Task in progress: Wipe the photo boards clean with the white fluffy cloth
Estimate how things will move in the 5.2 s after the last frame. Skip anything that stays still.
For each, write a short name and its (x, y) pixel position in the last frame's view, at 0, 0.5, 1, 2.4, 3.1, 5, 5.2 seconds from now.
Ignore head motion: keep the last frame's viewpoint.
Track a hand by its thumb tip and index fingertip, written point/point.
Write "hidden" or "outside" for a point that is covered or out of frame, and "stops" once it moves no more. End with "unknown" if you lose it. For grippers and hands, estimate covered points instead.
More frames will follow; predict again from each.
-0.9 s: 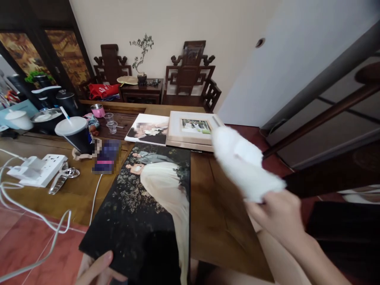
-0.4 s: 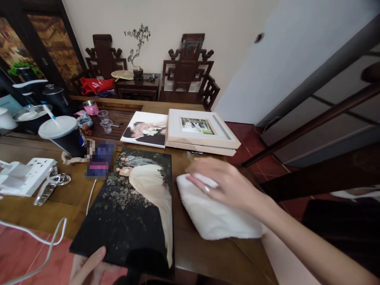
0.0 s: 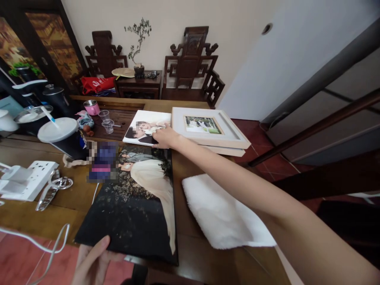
white fluffy cloth: (221, 214) (221, 214) (221, 214) (221, 214) (221, 214) (260, 201) (324, 214)
black wedding photo board: (135, 199) (133, 179) (143, 151) (142, 148) hidden hidden hidden
light wooden frame with garden wedding photo: (204, 125) (204, 125) (204, 125) (204, 125) (203, 123) hidden (179, 211)
left hand: (110, 235)/(105, 221) (109, 202)/(108, 200) (134, 163)/(128, 164) (142, 141)/(143, 142) (170, 146)/(167, 135) unknown
right hand: (153, 146)/(154, 137) (153, 133)/(153, 133) (153, 135)/(145, 131) (156, 146)/(151, 141) (234, 135)/(235, 134) (257, 235)/(241, 215) (342, 267)/(312, 236)

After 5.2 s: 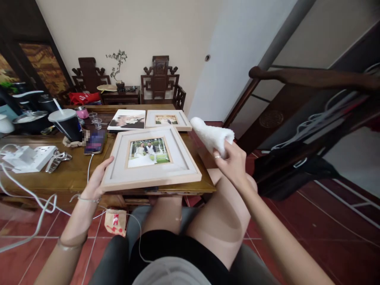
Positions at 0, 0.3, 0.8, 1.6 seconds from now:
white fluffy cloth: (213, 136) (192, 147) (186, 148) (156, 133)
light wooden frame with garden wedding photo: (148, 153) (160, 157) stops
left hand: (118, 158)/(125, 159) (132, 158)/(135, 161) (131, 158)/(133, 148) (131, 160)/(141, 153)
right hand: (216, 152)/(208, 146) (199, 164)/(187, 158) (187, 165)/(173, 157) (155, 143)/(142, 142)

